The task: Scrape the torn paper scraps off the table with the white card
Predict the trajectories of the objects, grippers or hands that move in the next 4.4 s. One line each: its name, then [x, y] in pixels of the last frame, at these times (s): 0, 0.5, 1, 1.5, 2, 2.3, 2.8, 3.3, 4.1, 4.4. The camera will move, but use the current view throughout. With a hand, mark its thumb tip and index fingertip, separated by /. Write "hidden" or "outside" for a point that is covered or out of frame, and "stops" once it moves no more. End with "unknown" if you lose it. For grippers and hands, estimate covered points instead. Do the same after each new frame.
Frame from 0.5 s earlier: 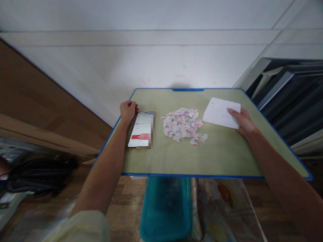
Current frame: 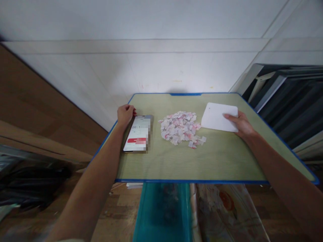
white plastic card: [220, 117] [223, 116] [222, 124] [223, 131] [223, 132] [219, 146] [222, 144] [220, 134] [221, 128] [221, 127]
rectangular white paper scrap: [203, 139] [203, 139] [203, 139] [209, 148] [211, 151] [215, 170] [218, 176] hidden hidden hidden
right hand: [222, 115]/[223, 113] [226, 114]/[226, 112] [222, 122]/[223, 121] [223, 125]/[223, 123] [223, 128]/[223, 125] [221, 139]/[220, 137] [225, 139]/[221, 135] [221, 130]/[220, 127] [221, 125]/[222, 122] [221, 126]/[222, 122]

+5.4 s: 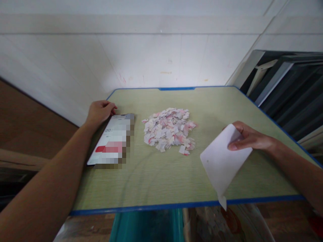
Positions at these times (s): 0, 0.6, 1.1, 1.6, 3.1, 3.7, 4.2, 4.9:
white plastic card: [225, 159] [222, 120] [228, 144] [228, 160] [221, 130] [224, 132] [218, 140] [185, 163]
right hand: [229, 150]/[225, 144] [222, 117]/[223, 114] [228, 137]/[226, 133] [234, 155]/[230, 149] [221, 126]/[221, 123] [224, 129]/[225, 124] [220, 139]/[218, 134] [190, 163]/[188, 160]

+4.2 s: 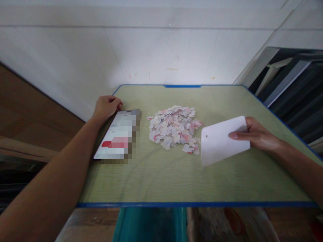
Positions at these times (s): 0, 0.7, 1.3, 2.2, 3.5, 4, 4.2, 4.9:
white plastic card: [225, 141] [190, 162] [188, 163] [218, 123] [218, 133] [213, 139] [213, 142] [191, 168]
small narrow paper scrap: hidden [163, 195] [156, 205] hidden hidden hidden hidden hidden
right hand: [227, 139]/[224, 134] [197, 162]/[194, 158] [192, 165]/[189, 161] [219, 121]/[220, 120] [219, 130]/[219, 129] [217, 136]/[214, 132] [216, 139]/[213, 136] [197, 171]/[203, 173]

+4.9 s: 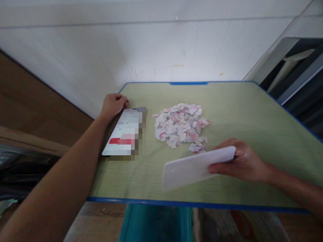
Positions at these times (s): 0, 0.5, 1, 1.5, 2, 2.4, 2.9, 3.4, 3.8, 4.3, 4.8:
white plastic card: [198, 168] [199, 156] [197, 171] [228, 133] [220, 137] [208, 151] [204, 155] [201, 161] [197, 171] [203, 162] [200, 173]
right hand: [205, 171]/[211, 173] [204, 161]/[206, 162] [204, 181]/[215, 181] [230, 131]/[231, 130] [220, 138]/[221, 136] [214, 150]/[210, 143] [212, 159]/[206, 149] [209, 171]/[205, 161] [206, 179]/[213, 178] [211, 173]/[207, 163] [209, 180]/[207, 174]

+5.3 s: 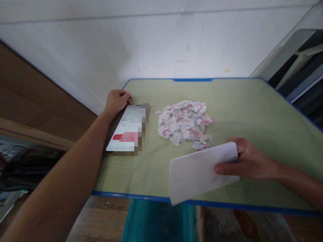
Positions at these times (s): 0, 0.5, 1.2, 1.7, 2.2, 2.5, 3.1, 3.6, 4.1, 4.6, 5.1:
white plastic card: [203, 172] [207, 166] [240, 121] [237, 127] [240, 131] [236, 132] [219, 146] [236, 150] [231, 146] [205, 161] [205, 161]
pointed white paper scrap: hidden hidden [205, 150] [206, 152] [215, 163] [214, 161] [197, 179] [219, 192] hidden hidden hidden
right hand: [213, 176]/[213, 175] [217, 171]/[212, 163] [241, 114]/[240, 118] [238, 125]/[234, 123] [241, 126]/[237, 123] [240, 129]/[237, 127] [229, 149]/[225, 141] [242, 146]/[240, 145] [237, 144]/[234, 141] [216, 167]/[213, 160] [217, 166]/[212, 158]

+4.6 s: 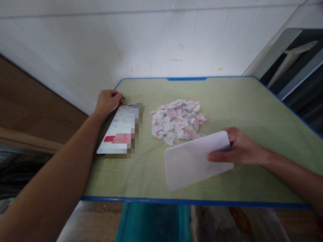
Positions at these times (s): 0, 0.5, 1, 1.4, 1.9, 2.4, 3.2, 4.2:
white plastic card: [198, 160] [198, 161] [198, 167] [236, 110] [232, 124] [232, 132] [231, 141] [226, 139]
red and white paper scrap: hidden hidden hidden [202, 143] [206, 152] [211, 162] [207, 176] [202, 176]
right hand: [209, 166]/[206, 159] [210, 165]/[205, 157] [211, 175]/[207, 164] [237, 108]/[237, 106] [233, 121]/[231, 117] [234, 128]/[231, 125] [236, 137]/[231, 133] [232, 140]/[229, 135]

